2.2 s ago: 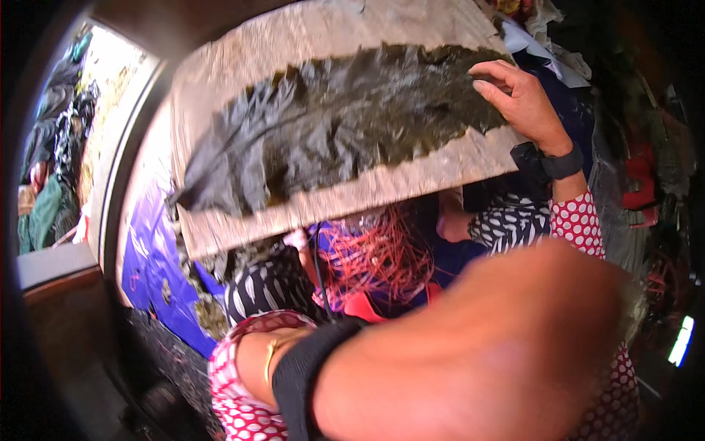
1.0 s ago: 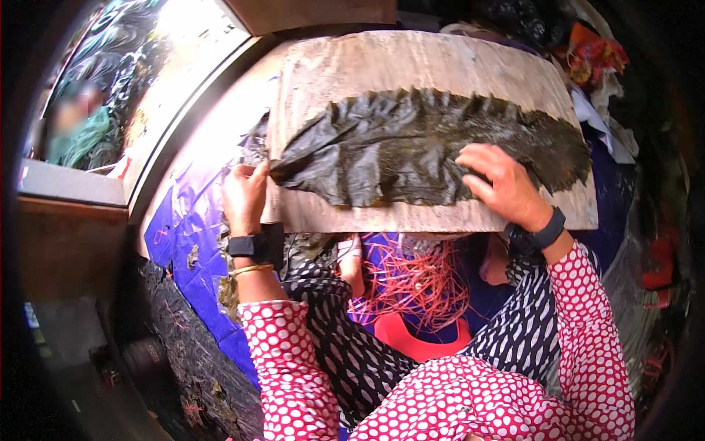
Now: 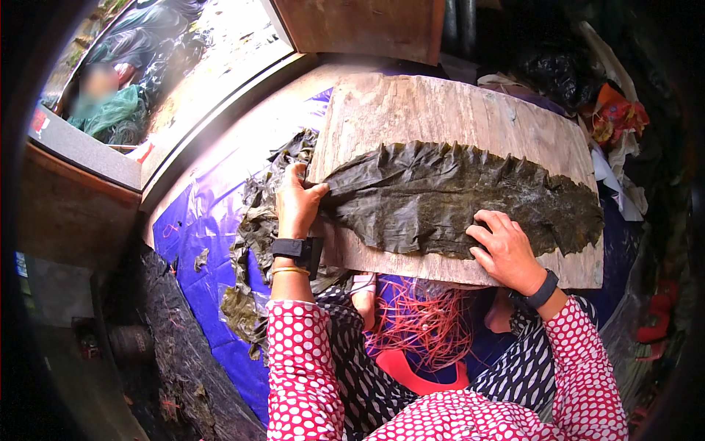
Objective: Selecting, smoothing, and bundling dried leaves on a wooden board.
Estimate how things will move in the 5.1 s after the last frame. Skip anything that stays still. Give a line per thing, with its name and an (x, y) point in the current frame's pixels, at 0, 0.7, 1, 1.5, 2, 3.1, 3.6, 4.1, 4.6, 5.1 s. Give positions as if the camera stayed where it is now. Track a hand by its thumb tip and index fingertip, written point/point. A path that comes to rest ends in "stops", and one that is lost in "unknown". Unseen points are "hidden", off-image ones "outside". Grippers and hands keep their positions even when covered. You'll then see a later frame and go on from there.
dark green kelp leaf: (454, 198) (456, 199) (455, 200) (473, 202) (499, 201) (524, 213) (527, 206) stops
left hand: (324, 185)/(305, 168) (308, 165)/(302, 156) (359, 202)/(354, 174) (372, 203)/(371, 171) (361, 197)/(354, 162) (435, 254)/(442, 229) (452, 246)/(435, 205) (452, 240)/(435, 203) (451, 240)/(434, 204) unknown
right hand: (477, 249)/(475, 232) (477, 249)/(475, 231) (475, 251)/(473, 233) (472, 251)/(470, 234) (462, 251)/(463, 240) (582, 215)/(576, 230) (589, 200)/(586, 199) (594, 202)/(590, 203) (595, 199)/(591, 196) (587, 198)/(585, 199)

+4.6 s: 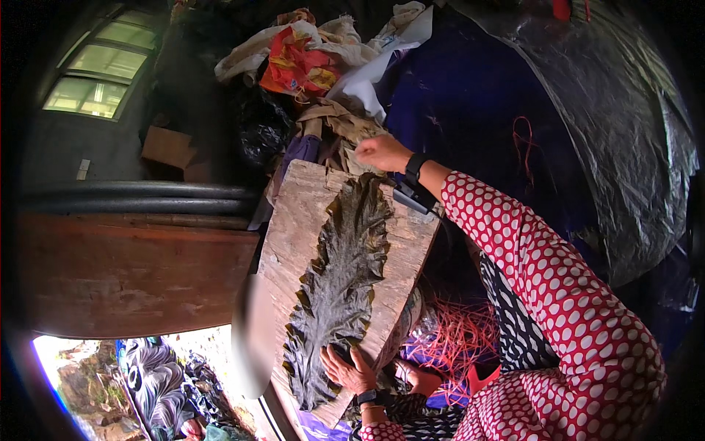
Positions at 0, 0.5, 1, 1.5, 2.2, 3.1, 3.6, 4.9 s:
dark green kelp leaf: (342, 276) (341, 281) (344, 275) (344, 276) (341, 276) (323, 328) (318, 337) (326, 328)
right hand: (359, 160)/(359, 159) (357, 173)/(360, 170) (371, 167)/(389, 176) (372, 176)/(374, 181) (367, 150)/(365, 155) (325, 327)/(314, 322) (326, 273)/(321, 269) (374, 268)/(374, 263)

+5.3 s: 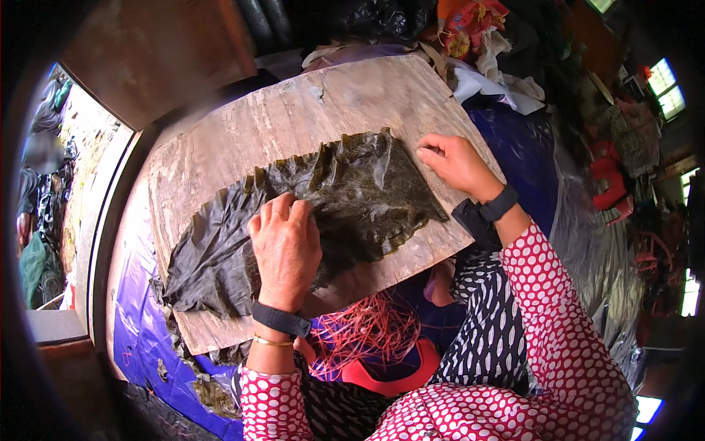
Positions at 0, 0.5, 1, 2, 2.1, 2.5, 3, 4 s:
dark green kelp leaf: (312, 215) (311, 217) (288, 232) (286, 229) (287, 229) (285, 230) (291, 227) (310, 212)
left hand: (303, 223)/(305, 207) (295, 225)/(301, 218) (294, 226)/(285, 210) (174, 283)/(174, 290) (173, 284)/(169, 291) (167, 284)/(164, 289) (226, 241)/(217, 230) (277, 262)/(263, 252)
right hand: (418, 154)/(419, 152) (407, 152)/(410, 152) (406, 166)/(401, 152) (394, 189)/(390, 176) (396, 189)/(391, 178) (393, 197)/(387, 183) (381, 207)/(375, 193) (324, 252)/(325, 241)

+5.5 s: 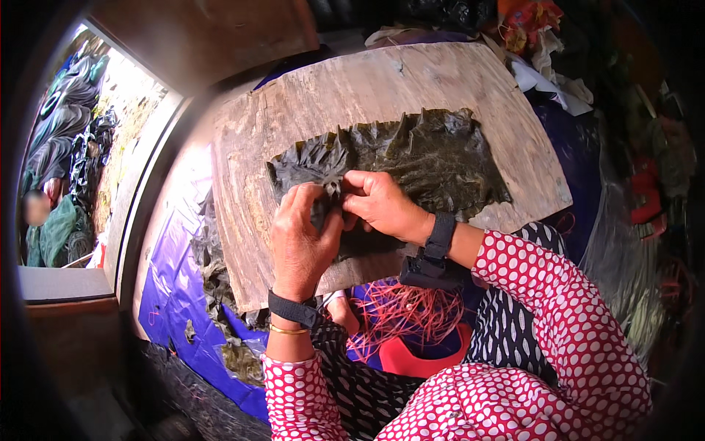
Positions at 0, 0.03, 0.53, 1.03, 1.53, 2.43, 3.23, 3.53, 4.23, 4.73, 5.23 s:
dark green kelp leaf: (389, 179) (389, 179) (384, 186) (378, 184) (381, 185) (380, 185) (380, 188) stops
left hand: (327, 207)/(321, 194) (326, 208)/(321, 194) (278, 201)/(274, 188) (314, 206)/(312, 198) (299, 217)/(289, 194) (293, 222)/(279, 198) (293, 227)/(284, 198) (291, 226)/(283, 199) (287, 217)/(277, 221) (275, 231)/(270, 230) (275, 217)/(261, 225)
right hand: (340, 201)/(331, 199) (340, 203)/(329, 201) (374, 174)/(360, 169) (493, 119)/(482, 114) (479, 152)/(489, 151) (473, 139)/(482, 143) (469, 130)/(481, 131) (477, 131)/(489, 133) (474, 145)/(497, 144) (484, 147)/(489, 142) (471, 152)/(482, 147)

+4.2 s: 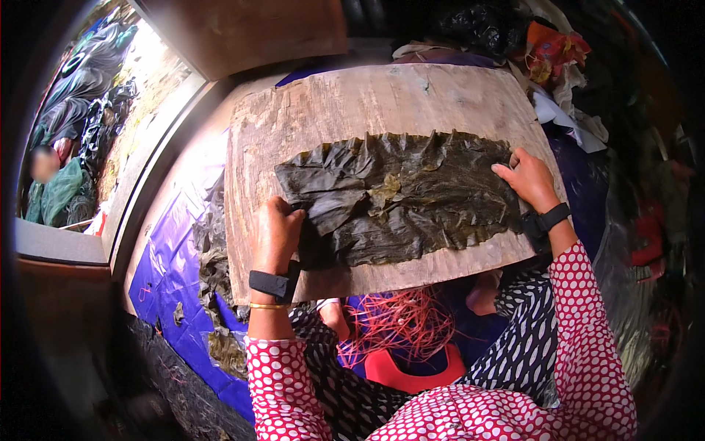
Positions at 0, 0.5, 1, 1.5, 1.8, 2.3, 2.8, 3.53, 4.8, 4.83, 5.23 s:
dark green kelp leaf: (399, 198) (395, 205) (397, 201) (402, 200) (403, 200) (407, 203) (404, 203) (406, 205) (362, 205) stops
left hand: (301, 212)/(290, 215) (287, 225)/(281, 224) (290, 210)/(273, 216) (280, 214)/(276, 213) (278, 204)/(276, 201) (279, 200)/(275, 202) (277, 200)/(272, 205) (298, 215)/(284, 208) (310, 189)/(315, 202) (310, 192)/(311, 203) (304, 209)/(300, 207)
right hand: (498, 168)/(519, 170) (506, 171)/(511, 167) (494, 175)/(505, 171) (497, 178)/(508, 172) (500, 182)/(506, 171) (498, 157)/(515, 162) (495, 151)/(505, 158) (507, 170)/(516, 175) (384, 157)/(381, 147) (396, 153)/(393, 146) (394, 148)/(399, 143)

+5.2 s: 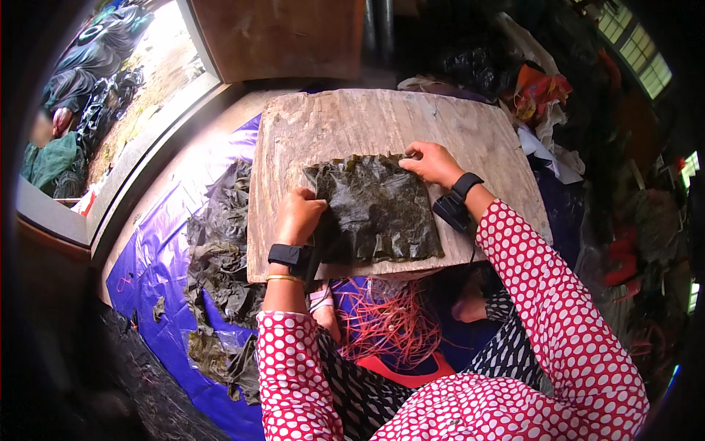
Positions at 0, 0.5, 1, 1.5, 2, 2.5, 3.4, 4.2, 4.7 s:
dark green kelp leaf: (372, 209) (380, 211) (390, 211) (381, 217) (378, 208) stops
left hand: (319, 205)/(314, 203) (333, 167)/(331, 157) (334, 176)/(331, 160) (368, 263)/(355, 200) (312, 218)/(307, 215) (366, 251)/(366, 251) (382, 209)/(385, 213) (389, 238)/(384, 242) (431, 309)/(431, 301)
right hand: (405, 159)/(408, 156) (432, 196)/(438, 198) (442, 178)/(438, 166) (381, 167)/(370, 154) (453, 256)/(444, 249) (413, 340)/(415, 338) (449, 315)/(442, 316) (408, 297)/(402, 290) (451, 300)/(448, 298)

